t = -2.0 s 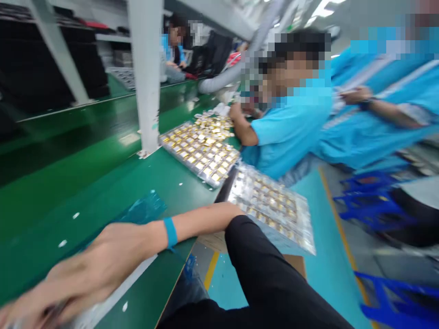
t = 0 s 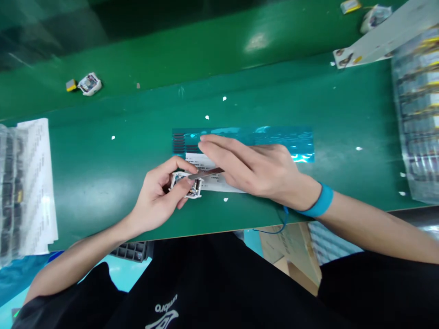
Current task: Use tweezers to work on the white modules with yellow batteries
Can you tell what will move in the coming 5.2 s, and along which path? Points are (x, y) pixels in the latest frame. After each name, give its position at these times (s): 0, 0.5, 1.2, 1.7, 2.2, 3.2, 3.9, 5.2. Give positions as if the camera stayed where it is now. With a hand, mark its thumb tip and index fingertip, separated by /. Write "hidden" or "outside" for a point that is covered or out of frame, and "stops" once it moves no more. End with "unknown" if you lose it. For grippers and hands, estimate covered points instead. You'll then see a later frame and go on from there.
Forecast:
white module with yellow battery: (187, 185) (187, 181) (189, 184) (192, 178) (197, 189) stops
metal tweezers: (209, 173) (209, 205) (217, 166) (223, 156) (249, 129) (238, 136) (235, 147) (234, 150)
left hand: (199, 174)/(196, 179) (198, 175)/(187, 172) (198, 183)/(191, 180) (201, 177)/(196, 167) (205, 191)/(210, 186) (198, 187)/(208, 183) (205, 199)/(213, 187) (201, 185)/(212, 183)
right hand: (215, 166)/(201, 153) (213, 179)/(197, 169) (193, 183)/(196, 178) (200, 169)/(208, 177) (223, 140)/(215, 166) (224, 144)/(223, 165) (213, 158)/(207, 171) (212, 160)/(205, 178)

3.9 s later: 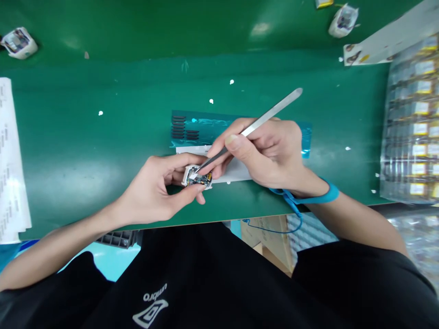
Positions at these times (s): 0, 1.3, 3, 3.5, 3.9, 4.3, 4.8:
white module with yellow battery: (196, 176) (200, 173) hidden hidden hidden (151, 121) (160, 132)
metal tweezers: (248, 130) (245, 134) hidden hidden hidden (226, 164) (220, 178)
left hand: (205, 188)/(214, 175) (201, 173)/(213, 171) unknown
right hand: (220, 142)/(212, 157) (220, 144)/(208, 164) (209, 122)/(194, 116) (208, 134)/(189, 134) (224, 142)/(194, 137) (210, 162)/(198, 156) (207, 170)/(193, 163)

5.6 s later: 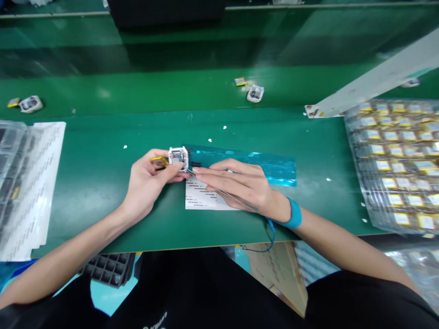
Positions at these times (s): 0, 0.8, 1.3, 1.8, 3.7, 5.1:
white module with yellow battery: (178, 159) (125, 97) stops
white module with yellow battery: (255, 93) (246, 94) (200, 130) (196, 177) (185, 183) (200, 192)
metal tweezers: (225, 192) (237, 201) (259, 188) (233, 194) (217, 180) (229, 167)
left hand: (188, 162)/(174, 156) (246, 96)/(252, 91) (218, 131)/(212, 118) (211, 176)/(209, 166) (203, 180)/(199, 177) (212, 188)/(199, 186)
right hand: (207, 185)/(197, 177) (214, 188)/(206, 182) (243, 173)/(226, 164) (222, 174)/(210, 173) (229, 166)/(207, 156) (204, 181)/(205, 183)

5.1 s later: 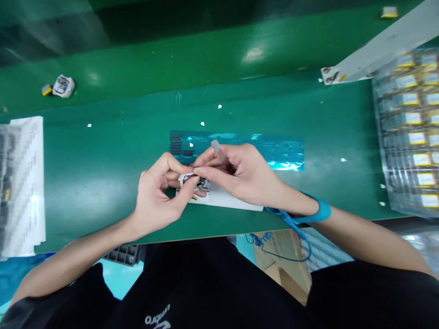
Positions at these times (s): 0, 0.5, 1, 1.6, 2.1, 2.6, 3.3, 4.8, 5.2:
white module with yellow battery: (193, 183) (194, 188) (194, 191) (196, 180) (200, 185) (201, 184) hidden (137, 123) (173, 152)
metal tweezers: (220, 154) (253, 139) (234, 143) (259, 127) (239, 141) (236, 140) (273, 105) (254, 155) (225, 156)
left hand: (202, 180)/(187, 178) (197, 187)/(206, 184) (197, 186)/(205, 181) (203, 188)/(212, 172) (206, 199)/(223, 180) (207, 197)/(218, 177) unknown
right hand: (192, 173)/(194, 174) (241, 114)/(222, 162) (215, 157)/(220, 169) (236, 128)/(230, 148) (214, 148)/(216, 167) (213, 149)/(215, 168) (237, 111)/(226, 133) (223, 148)/(209, 139) (206, 162)/(195, 160)

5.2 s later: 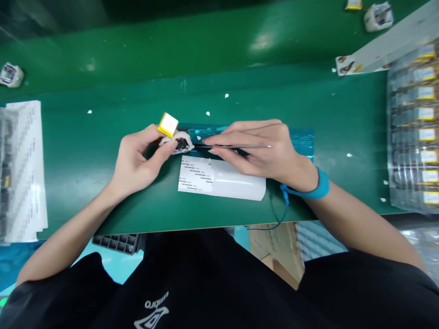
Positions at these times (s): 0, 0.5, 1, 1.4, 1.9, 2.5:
white module with yellow battery: (178, 142) (192, 159) (159, 124) (171, 140) (176, 142) (174, 144)
metal tweezers: (232, 146) (229, 156) (224, 173) (220, 188) (219, 191) (236, 181)
left hand: (179, 140)/(180, 145) (188, 158)/(188, 157) (166, 129)/(167, 126) (176, 142)/(167, 143) (188, 143)/(170, 149) (183, 134)/(170, 125)

